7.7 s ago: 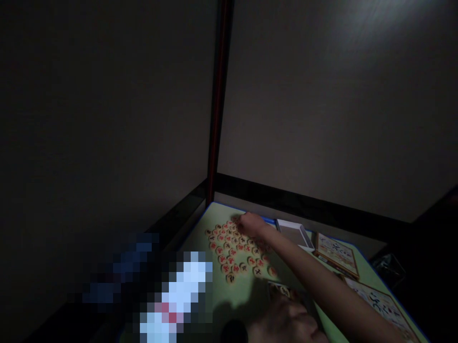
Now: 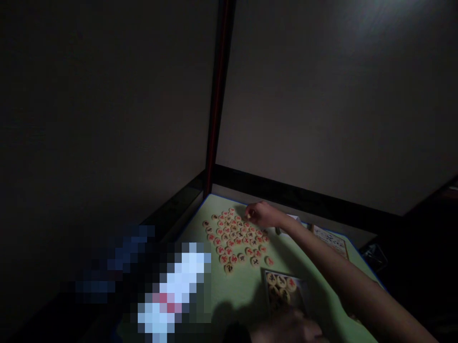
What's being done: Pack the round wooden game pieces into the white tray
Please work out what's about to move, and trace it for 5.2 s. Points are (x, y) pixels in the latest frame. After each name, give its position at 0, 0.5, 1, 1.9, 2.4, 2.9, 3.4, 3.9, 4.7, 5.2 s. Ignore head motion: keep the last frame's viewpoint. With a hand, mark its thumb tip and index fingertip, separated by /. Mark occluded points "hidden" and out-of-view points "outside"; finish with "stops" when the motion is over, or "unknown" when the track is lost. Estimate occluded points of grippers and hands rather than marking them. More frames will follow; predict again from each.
round wooden game piece: hidden hidden hidden (295, 266) (304, 282) (304, 284) hidden hidden (298, 285) hidden
round wooden game piece: hidden (243, 227) (253, 225) (308, 270) (307, 281) (307, 283) (298, 286) stops
right hand: (252, 219)/(246, 218) (247, 231)/(242, 232) (258, 230)/(253, 227) (307, 282)/(302, 265) (306, 287)/(306, 274) (310, 290)/(308, 277) (304, 290)/(298, 288) (304, 291)/(296, 287) (304, 295)/(291, 275) (312, 269)/(301, 259)

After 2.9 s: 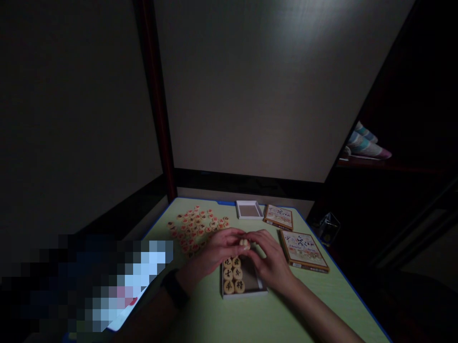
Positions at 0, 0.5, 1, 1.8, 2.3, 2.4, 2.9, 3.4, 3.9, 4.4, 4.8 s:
round wooden game piece: (243, 245) hidden hidden (250, 253) hidden hidden hidden hidden hidden hidden hidden
round wooden game piece: (245, 244) (250, 253) stops
round wooden game piece: hidden hidden hidden hidden hidden hidden (209, 208) (212, 207) (227, 212) (237, 232) (235, 230)
left hand: (246, 249)/(246, 235) (238, 248)/(243, 244) (238, 251)/(242, 252) (239, 248)/(243, 252) (249, 276)/(247, 281) (249, 280)/(249, 284) (244, 273)/(245, 271) (251, 278)/(248, 279) (250, 276)/(249, 276) (211, 226)/(213, 229) (228, 237)/(229, 243)
right hand: (247, 248)/(244, 238) (254, 255)/(249, 254) (256, 256)/(248, 254) (254, 259)/(244, 246) (260, 237)/(252, 231) (251, 227)/(245, 227) (212, 213)/(206, 213) (208, 212)/(209, 210) (231, 214)/(224, 216) (238, 235)/(238, 234) (236, 233)/(236, 231)

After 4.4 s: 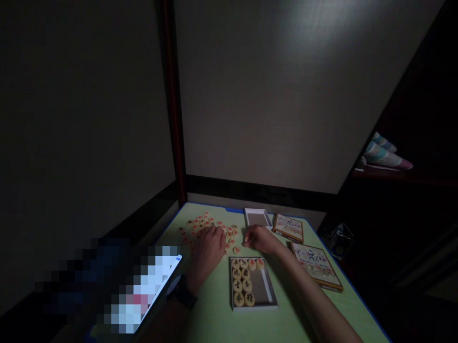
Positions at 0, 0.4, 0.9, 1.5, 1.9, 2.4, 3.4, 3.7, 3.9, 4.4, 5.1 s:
round wooden game piece: (245, 242) (244, 240) hidden hidden hidden hidden hidden hidden hidden (251, 240) (256, 254)
round wooden game piece: hidden hidden hidden hidden hidden hidden (194, 219) (217, 212) (243, 224) (264, 240) (258, 252)
left hand: (221, 235)/(222, 238) (238, 248)/(238, 253) (253, 286)/(256, 277) (267, 297)/(255, 291) (269, 293)/(259, 289) (273, 301)/(260, 292) (265, 279)/(256, 282) (220, 228)/(225, 238) (233, 226)/(234, 228) (251, 234)/(250, 241) (256, 247)/(254, 254)
right hand: (247, 246)/(247, 244) (245, 243)/(245, 241) (230, 230)/(222, 233) (216, 220)/(210, 223) (208, 223)/(205, 226) (209, 218)/(203, 212) (197, 221)/(193, 220) (216, 214)/(213, 210) (241, 228)/(239, 222) (262, 245)/(261, 236) (259, 257)/(255, 250)

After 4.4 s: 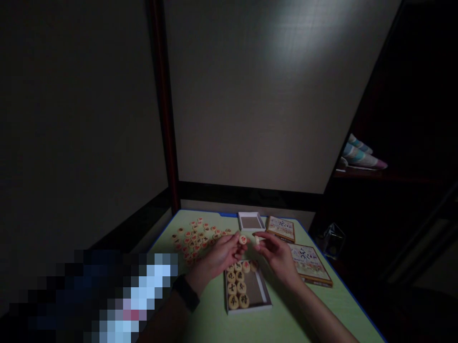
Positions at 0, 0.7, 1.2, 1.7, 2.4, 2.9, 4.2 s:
round wooden game piece: (243, 240) (248, 253) hidden hidden hidden hidden hidden
round wooden game piece: (256, 240) (251, 252) (246, 270) (249, 276) stops
left hand: (243, 234)/(242, 242) (248, 247)/(247, 255) (229, 247)/(226, 256) (231, 253)/(226, 261) (231, 252)/(227, 260) (231, 252)/(227, 259) (253, 281)/(249, 266)
right hand: (254, 245)/(253, 236) (251, 256)/(247, 250) (258, 280)/(247, 278) (260, 281)/(248, 278) (261, 281)/(250, 277) (260, 282)/(250, 279) (261, 247)/(256, 245)

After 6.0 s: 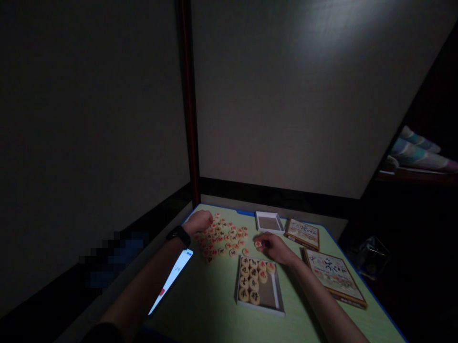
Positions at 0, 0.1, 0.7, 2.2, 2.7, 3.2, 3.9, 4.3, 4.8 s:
round wooden game piece: (245, 252) (245, 252) (245, 252) hidden (234, 246) (235, 243) (246, 250) hidden hidden
left hand: (207, 224)/(211, 225) (210, 225)/(213, 225) (212, 221)/(215, 223) (233, 236)/(238, 234) (233, 252)/(231, 247) (232, 246)/(230, 245) (245, 248)/(240, 258) (249, 250)/(246, 259) (272, 289)/(267, 290)
right hand: (260, 249)/(254, 245) (260, 248)/(254, 244) (260, 250)/(256, 246) (257, 252)/(254, 246) (257, 252)/(254, 245) (258, 253)/(254, 246) (256, 253)/(255, 247) (255, 247)/(255, 242) (242, 236)/(237, 239)

